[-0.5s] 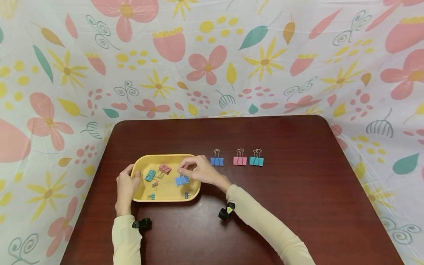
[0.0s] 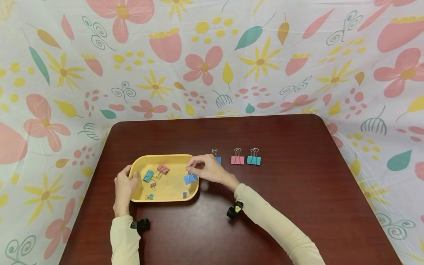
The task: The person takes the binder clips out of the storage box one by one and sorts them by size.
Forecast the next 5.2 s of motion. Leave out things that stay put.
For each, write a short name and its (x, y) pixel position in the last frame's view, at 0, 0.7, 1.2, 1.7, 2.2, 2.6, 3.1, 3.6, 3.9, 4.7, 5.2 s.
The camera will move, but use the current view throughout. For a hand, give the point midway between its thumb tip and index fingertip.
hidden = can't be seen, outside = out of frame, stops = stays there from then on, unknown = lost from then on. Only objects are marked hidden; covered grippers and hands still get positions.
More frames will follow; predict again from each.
medium blue binder clip: (190, 178) (210, 177) stops
medium pink binder clip: (163, 169) (163, 169) (163, 169) (163, 169) (163, 169) (163, 169) (163, 169) (163, 169) (163, 169) (159, 173) (163, 181)
right hand: (194, 170) (214, 168) (217, 172) (215, 173) (213, 168) (207, 161) (191, 159) (175, 164) (166, 169) (160, 175) (165, 176)

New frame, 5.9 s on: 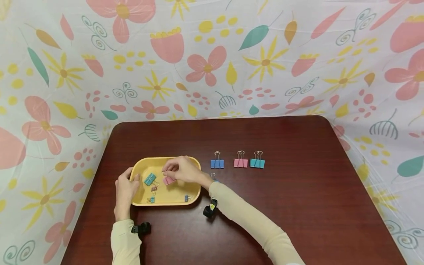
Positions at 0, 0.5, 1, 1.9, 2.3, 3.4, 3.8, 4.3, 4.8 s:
medium pink binder clip: (169, 180) (181, 176) (192, 172) (212, 169) (224, 169) (237, 182) stops
right hand: (170, 174) (183, 167) (194, 164) (215, 160) (228, 160) (244, 174) (243, 168) (230, 161) (209, 159)

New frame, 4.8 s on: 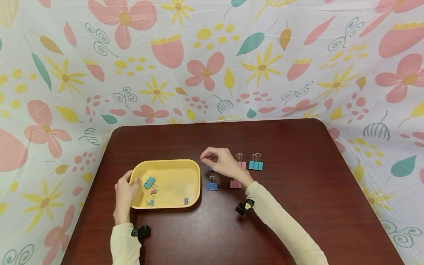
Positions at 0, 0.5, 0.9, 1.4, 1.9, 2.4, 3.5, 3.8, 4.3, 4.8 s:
medium teal binder clip: (150, 183) (150, 183) (150, 183) (150, 183) (150, 183) (147, 185) (153, 187) (155, 187) (160, 190) (166, 187)
right hand: (208, 161) (196, 166) (187, 169) (178, 173) (167, 177) (154, 184) (157, 183) (158, 183) (164, 187) (172, 183)

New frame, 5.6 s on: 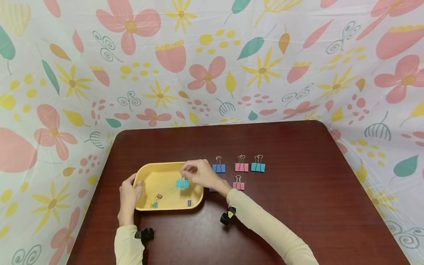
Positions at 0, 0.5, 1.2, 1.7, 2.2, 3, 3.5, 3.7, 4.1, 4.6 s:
medium teal binder clip: (182, 183) (189, 179) (205, 176) (221, 177) (235, 179) (256, 187) stops
right hand: (188, 173) (194, 169) (210, 166) (224, 166) (238, 169) (260, 176) (261, 175) (255, 169) (237, 162) (221, 164)

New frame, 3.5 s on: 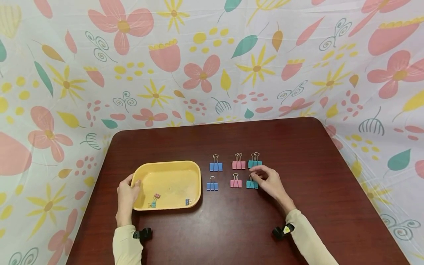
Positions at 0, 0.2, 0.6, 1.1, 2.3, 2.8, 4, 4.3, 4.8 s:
small blue binder clip: (187, 202) (187, 202) (187, 202) (187, 202) (187, 202) (186, 203) (184, 176) (189, 175) (200, 176)
right hand: (257, 172) (252, 167) (233, 160) (218, 162) (192, 199) (193, 204) (193, 177) (197, 174) (207, 173)

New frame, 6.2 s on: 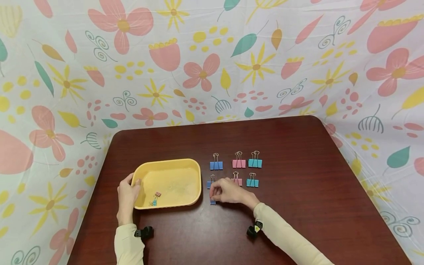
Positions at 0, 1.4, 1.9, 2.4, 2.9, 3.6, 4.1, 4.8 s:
small teal binder clip: (154, 203) (154, 203) (154, 203) (154, 203) (154, 203) (154, 203) (151, 203) (163, 199)
right hand: (218, 200) (204, 181) (192, 180) (179, 180) (165, 190) (159, 203) (155, 202) (170, 200)

